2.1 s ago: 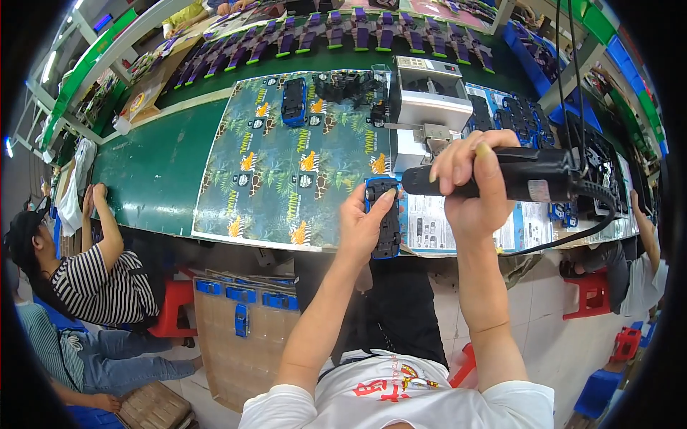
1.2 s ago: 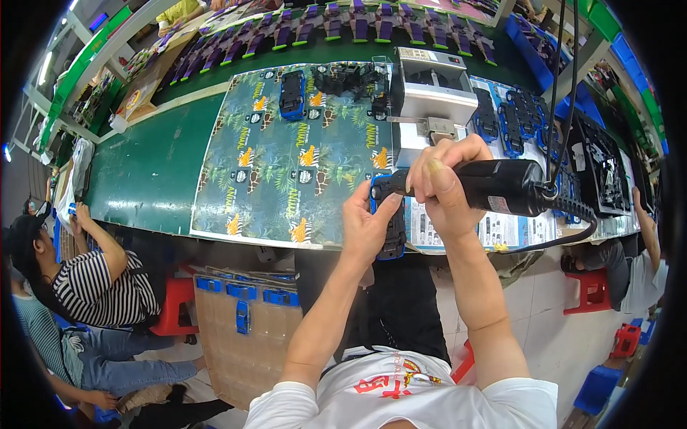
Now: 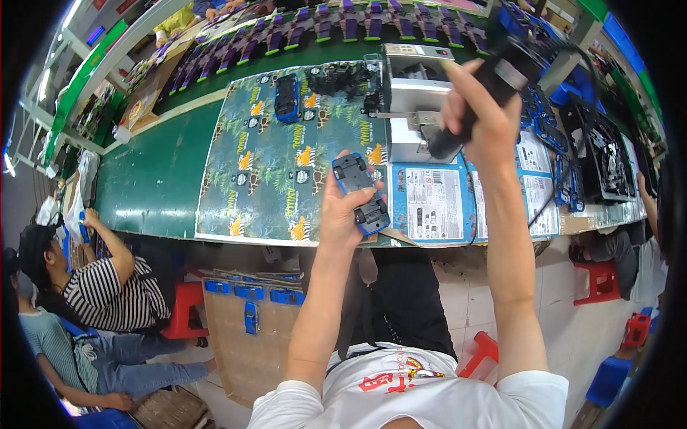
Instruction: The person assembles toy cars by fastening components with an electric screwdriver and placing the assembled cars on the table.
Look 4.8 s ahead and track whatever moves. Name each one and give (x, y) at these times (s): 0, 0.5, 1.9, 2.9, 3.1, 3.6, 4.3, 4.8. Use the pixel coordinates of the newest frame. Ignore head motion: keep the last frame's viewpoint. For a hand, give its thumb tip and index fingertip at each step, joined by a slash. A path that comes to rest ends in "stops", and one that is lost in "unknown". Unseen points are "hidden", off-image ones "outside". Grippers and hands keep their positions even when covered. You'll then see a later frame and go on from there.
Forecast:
black electric screwdriver: (488, 91) (472, 190) (511, 208) (519, 199) (545, 220) (579, 236) (574, 217) (500, 191)
blue toy car: (360, 194) (357, 198) (361, 198) (105, 164) stops
blue toy car: (478, 101) (478, 101) (478, 101) (478, 101) (478, 101) (464, 92) (432, 211) (391, 226)
left hand: (372, 191)/(349, 153) (372, 191)/(351, 155) (314, 165)/(364, 162) (280, 210)/(264, 180) (431, 217)/(438, 198) (476, 99)/(446, 87) (445, 199)/(436, 177) (399, 206)/(400, 198)
right hand: (453, 71)/(457, 92) (443, 183)/(443, 174) (485, 205)/(483, 189) (495, 188)/(503, 182) (523, 208)/(530, 200) (549, 234)/(558, 223) (572, 208)/(567, 202) (476, 177)/(483, 169)

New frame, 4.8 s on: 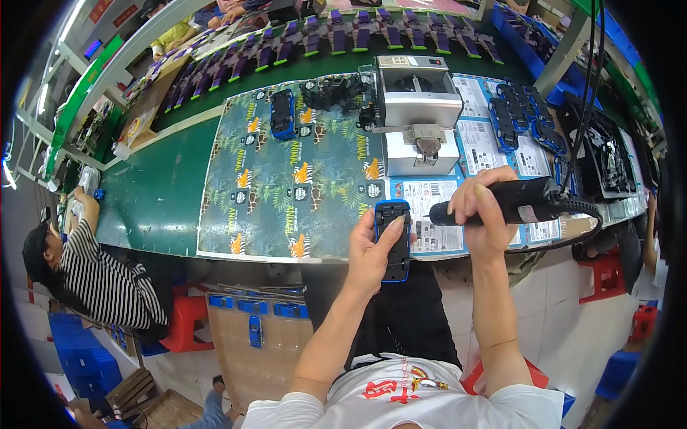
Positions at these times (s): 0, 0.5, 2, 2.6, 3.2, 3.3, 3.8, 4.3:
black electric screwdriver: (499, 203) (519, 140) (441, 206) (425, 185) (533, 132) (517, 122) (476, 105) (485, 216)
blue toy car: (392, 240) (398, 240) hidden (405, 265) (391, 214) (383, 211) (386, 210) (378, 214)
left hand: (399, 220)/(401, 212) (404, 224)/(405, 213) (390, 228)/(386, 209) (382, 219)/(379, 206) (384, 217)/(370, 182) (379, 217)/(363, 181) (387, 214)/(376, 188) (389, 213)/(376, 186)
right hand: (475, 190)/(482, 181) (494, 113)/(499, 111) (388, 209)/(409, 189) (384, 206)/(414, 187) (482, 110)/(492, 116) (463, 105)/(473, 111) (434, 91)/(443, 107) (453, 215)/(458, 205)

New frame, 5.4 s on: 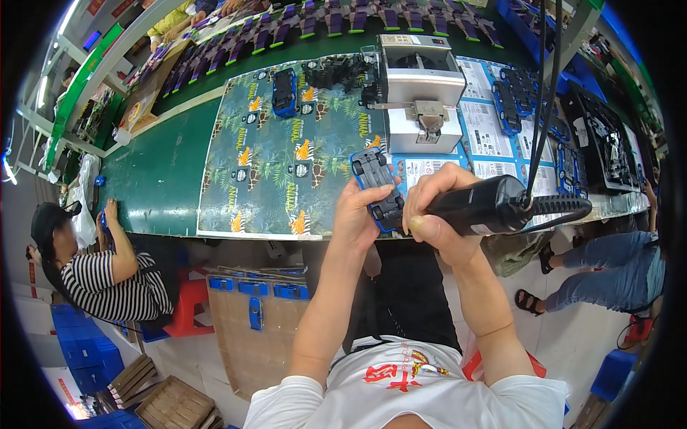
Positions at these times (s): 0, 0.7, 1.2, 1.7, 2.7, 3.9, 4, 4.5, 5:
black electric screwdriver: (472, 209) (514, 182) (518, 186) (567, 218) (549, 197) (479, 85) (482, 114) (420, 130) (412, 146)
blue toy car: (379, 190) (332, 176) (115, 167) stops
blue toy car: (507, 107) (507, 107) (507, 107) (509, 107) (373, 182) (353, 193) stops
left hand: (387, 186)/(384, 166) (359, 209)/(348, 156) (273, 204)/(249, 175) (510, 102)/(491, 88) (368, 155)/(373, 153) (357, 173)/(358, 164) (357, 172)/(359, 164) (362, 169)/(363, 162) (363, 171)/(361, 161)
right hand: (407, 224)/(424, 208) (499, 168)/(502, 162) (501, 173)/(504, 169) (534, 219)/(545, 206) (559, 170)/(557, 166) (441, 66)/(450, 75) (465, 81)/(463, 86) (376, 112)/(386, 111) (340, 139)/(369, 136)

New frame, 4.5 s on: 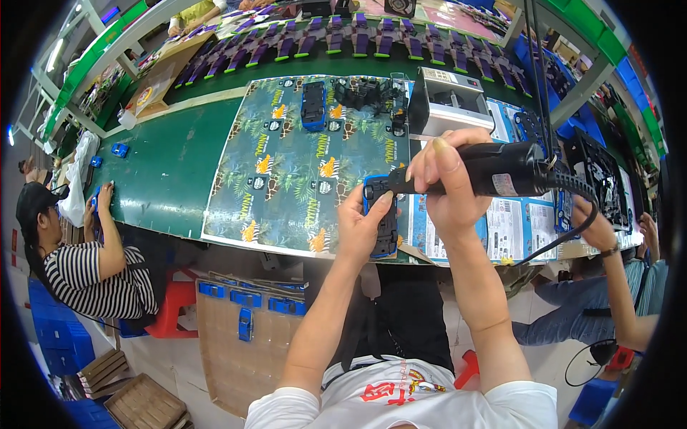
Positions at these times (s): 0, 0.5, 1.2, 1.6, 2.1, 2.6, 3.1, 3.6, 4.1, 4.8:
black electric screwdriver: (474, 172) (465, 185) (550, 164) (515, 125) (497, 203) (469, 208) (466, 214) (481, 229) (538, 218) (534, 223)
blue toy car: (381, 217) (381, 215) (394, 216) (413, 212) (388, 203) (385, 200) (384, 204) (401, 214) (419, 193) (145, 170)
left hand: (391, 195)/(390, 188) (392, 197)/(389, 186) (382, 199)/(369, 171) (392, 218)/(371, 170) (379, 205)/(359, 171) (377, 192)/(365, 174) (370, 186)/(368, 177) (331, 177)/(375, 177) (400, 202)/(402, 163) (300, 224)/(289, 194)
right hand: (440, 149)/(445, 149) (403, 168)/(424, 168) (530, 136)/(533, 137) (477, 105)/(482, 123) (473, 193)/(471, 192) (408, 212)/(424, 206) (405, 216)/(424, 212) (435, 231)/(443, 219) (525, 200)/(529, 198) (524, 206)/(527, 204)

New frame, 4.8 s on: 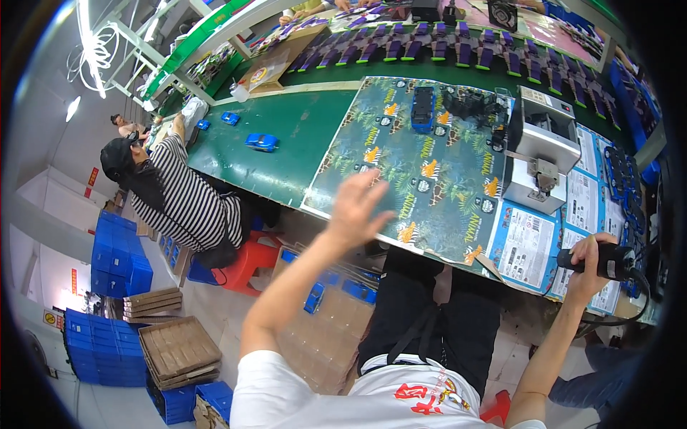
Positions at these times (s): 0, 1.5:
black electric screwdriver: (597, 261) (640, 293)
left hand: (391, 215)/(386, 185) (524, 231)/(523, 224)
right hand: (592, 240)/(596, 239) (646, 286)/(646, 273)

